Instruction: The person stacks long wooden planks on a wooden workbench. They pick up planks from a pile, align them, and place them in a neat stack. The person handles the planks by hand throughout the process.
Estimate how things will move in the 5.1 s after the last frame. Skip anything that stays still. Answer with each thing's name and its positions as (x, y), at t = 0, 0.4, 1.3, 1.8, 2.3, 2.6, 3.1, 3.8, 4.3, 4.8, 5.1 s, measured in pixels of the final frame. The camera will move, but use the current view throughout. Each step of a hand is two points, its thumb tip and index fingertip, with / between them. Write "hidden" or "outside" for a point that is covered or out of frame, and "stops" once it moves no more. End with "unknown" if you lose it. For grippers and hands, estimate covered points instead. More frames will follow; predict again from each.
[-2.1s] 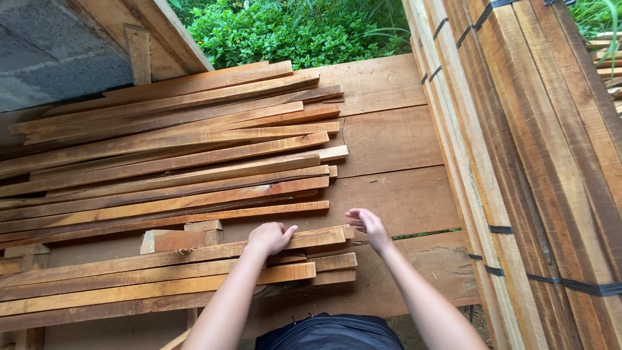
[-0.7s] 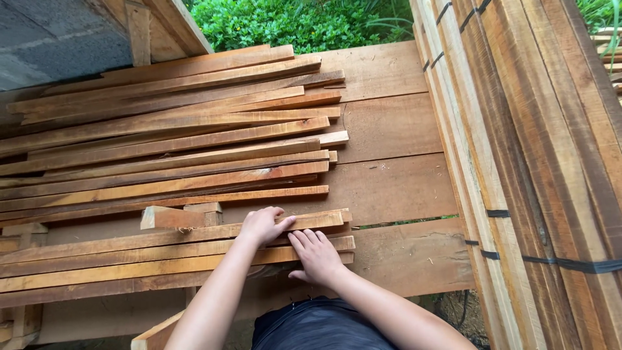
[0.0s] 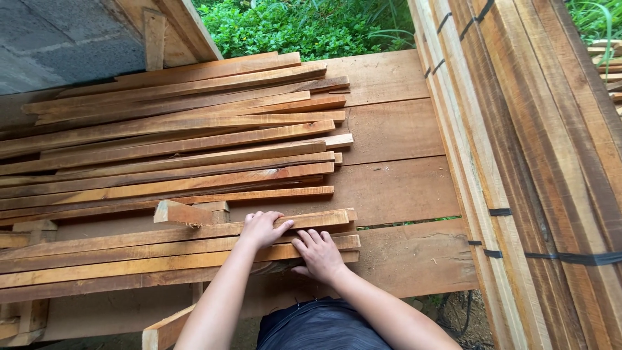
brown wooden plank: (157, 251) (157, 251) (157, 251) (157, 251) (160, 249) (157, 247) (172, 245) stops
yellow-orange wooden plank: (155, 264) (151, 265) (168, 260) (153, 263) (153, 263) (161, 260) (174, 257) stops
pale yellow wooden plank: (344, 242) (344, 242) (318, 245) (305, 246) (345, 240) (321, 245) (359, 239) stops
right hand: (295, 271)/(295, 239) (294, 270)/(294, 238) (315, 253)/(317, 235) (310, 251)/(311, 229) (309, 250)/(302, 234) (329, 249)/(324, 233) (363, 237)/(361, 222) (353, 189)/(334, 205) (352, 200)/(334, 211) (354, 193)/(345, 206) (378, 204)/(359, 213)

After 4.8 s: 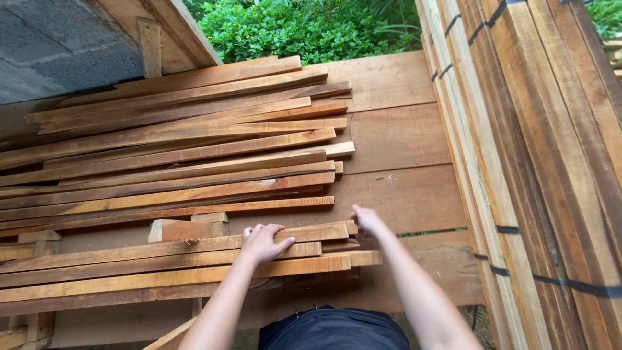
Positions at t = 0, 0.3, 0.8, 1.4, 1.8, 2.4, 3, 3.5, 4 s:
dark plank with bark edge: (144, 295) (144, 295) (144, 295) (144, 295) (144, 295) (151, 295) (187, 291) (181, 290) (179, 290)
pale yellow wooden plank: (364, 258) (364, 258) (356, 254) (346, 256) stops
right hand: (357, 204)/(348, 217) (382, 217)/(361, 226) (364, 222)/(348, 227) (356, 213)/(342, 221) (346, 228)/(347, 231) (309, 279)/(315, 274) (374, 270)/(376, 264) (375, 225)/(352, 235) (366, 225)/(355, 240)

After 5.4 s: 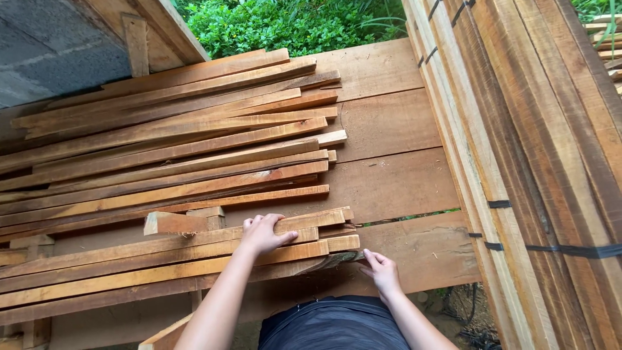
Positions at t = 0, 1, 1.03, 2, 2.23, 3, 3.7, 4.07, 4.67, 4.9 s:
tan wooden plank: (175, 241) (181, 244) (181, 245) (179, 242) (176, 243) (195, 242) (186, 243) (179, 243) (176, 243) (173, 242)
brown wooden plank: (163, 256) (168, 261) (168, 261) (167, 257) (167, 257) (188, 255) (186, 256) (179, 257) (177, 255) (173, 255)
yellow-orange wooden plank: (167, 270) (167, 270) (167, 270) (171, 271) (171, 272) (193, 271) (188, 271) (183, 272) (181, 271) (177, 270)
left hand: (298, 234)/(282, 217) (296, 240)/(282, 216) (296, 240)/(282, 216) (297, 262)/(284, 215) (295, 261)/(285, 216) (330, 233)/(307, 204) (323, 236)/(311, 218) (322, 235)/(310, 216) (317, 224)/(315, 213) (317, 224)/(317, 214)
right hand: (367, 251)/(361, 252) (328, 270)/(333, 250) (326, 274)/(331, 252) (305, 262)/(299, 219) (307, 259)/(296, 226) (372, 184)/(370, 183) (335, 184)/(324, 200) (339, 174)/(325, 194) stops

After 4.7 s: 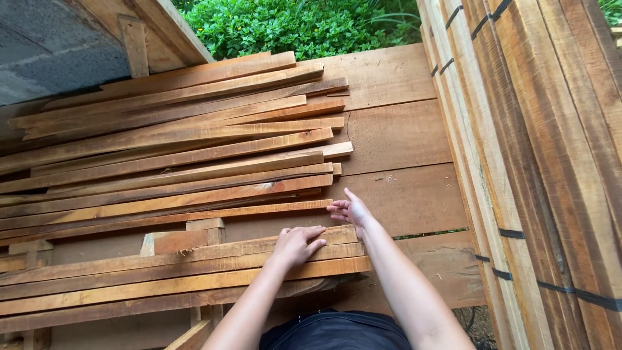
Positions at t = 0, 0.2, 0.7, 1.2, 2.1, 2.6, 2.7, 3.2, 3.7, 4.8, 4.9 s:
left hand: (325, 242)/(323, 229) (325, 243)/(325, 230) (332, 272)/(318, 226) (329, 284)/(317, 227) (327, 282)/(320, 221) (328, 278)/(320, 221) (328, 277)/(320, 220) (323, 274)/(306, 224) (313, 299)/(308, 231) stops
right hand: (345, 189)/(331, 204) (347, 188)/(334, 203) (350, 197)/(340, 210) (352, 199)/(335, 213) (364, 212)/(343, 217) (345, 273)/(350, 272) (330, 295)/(336, 285) (324, 296)/(328, 276) (395, 233)/(381, 236) (384, 232)/(356, 234) (382, 232)/(355, 234)

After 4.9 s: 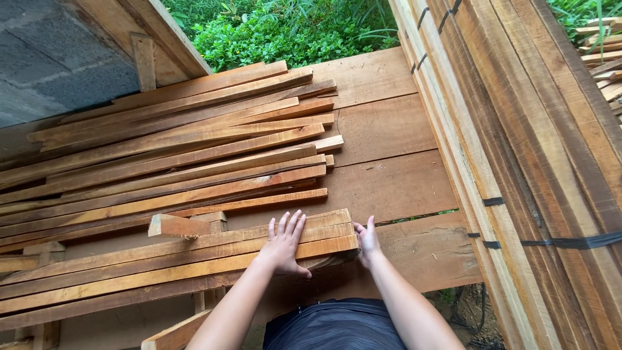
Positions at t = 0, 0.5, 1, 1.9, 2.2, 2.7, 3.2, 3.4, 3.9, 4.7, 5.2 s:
tan wooden plank: (177, 246) (179, 245) (181, 246) (167, 248) (167, 248) (167, 248) (167, 248) (167, 248) (167, 248) (167, 248) (143, 256)
brown wooden plank: (177, 260) (179, 258) (181, 259) (157, 263) (157, 263) (157, 263) (157, 263) (157, 263) (157, 263) (157, 263) (141, 270)
yellow-orange wooden plank: (180, 272) (181, 271) (183, 273) (159, 276) (159, 276) (159, 276) (159, 276) (159, 276) (159, 276) (159, 276) (148, 285)
dark plank with bark edge: (183, 286) (183, 285) (171, 289) (171, 289) (171, 289) (171, 289) (171, 289) (171, 289) (171, 289) (171, 289) (177, 299)
left hand: (308, 279)/(302, 215) (307, 279)/(302, 215) (307, 278)/(302, 215) (216, 290)/(209, 250) (175, 310)/(163, 261) (184, 304)/(170, 261) (125, 310)/(102, 272) (120, 310)/(99, 268) (117, 318)/(107, 267) (121, 308)/(118, 275) (156, 305)/(149, 298)
right hand: (372, 215)/(348, 222) (360, 216)/(351, 225) (344, 197)/(338, 208) (231, 287)/(241, 244) (229, 291)/(245, 242) (234, 293)/(249, 243) (105, 301)/(131, 259) (114, 317)/(122, 266) (122, 313)/(136, 259) (109, 311)/(121, 257) (107, 279)/(150, 255)

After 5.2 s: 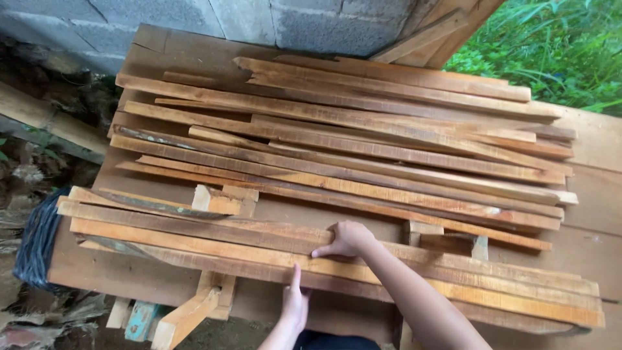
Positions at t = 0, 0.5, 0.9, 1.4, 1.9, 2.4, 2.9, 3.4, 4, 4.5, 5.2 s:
tan wooden plank: (326, 236) (297, 235) (275, 232) (275, 232) (260, 220) (262, 221) (250, 209) (242, 215) (334, 234) stops
brown wooden plank: (321, 250) (295, 250) (273, 243) (273, 243) (249, 228) (252, 230) (234, 222) (226, 226) (333, 250) stops
yellow-orange wooden plank: (321, 266) (292, 264) (276, 256) (276, 256) (242, 242) (242, 245) (232, 238) (229, 240) (334, 264) stops
dark plank with bark edge: (319, 282) (291, 279) (275, 269) (275, 269) (240, 257) (233, 261) (224, 254) (226, 255) (332, 288) (343, 289) (346, 284)
left hand: (305, 283)/(287, 270) (294, 263)/(292, 267) (295, 287)/(289, 287) (193, 270)/(192, 269) (173, 243)/(192, 241) (171, 250)/(196, 241) (159, 235)/(178, 230) (159, 230)/(160, 252) (348, 308)/(338, 252) (348, 299)/(359, 250) (348, 294)/(363, 248)
right hand: (315, 257)/(338, 239) (316, 258)/(330, 243) (299, 254)/(303, 229) (194, 253)/(185, 221) (168, 230)/(203, 192) (174, 223)/(214, 201) (154, 210)/(183, 215) (158, 222)/(170, 194) (367, 295)/(357, 297) (414, 283)/(394, 272) (415, 279)/(397, 273)

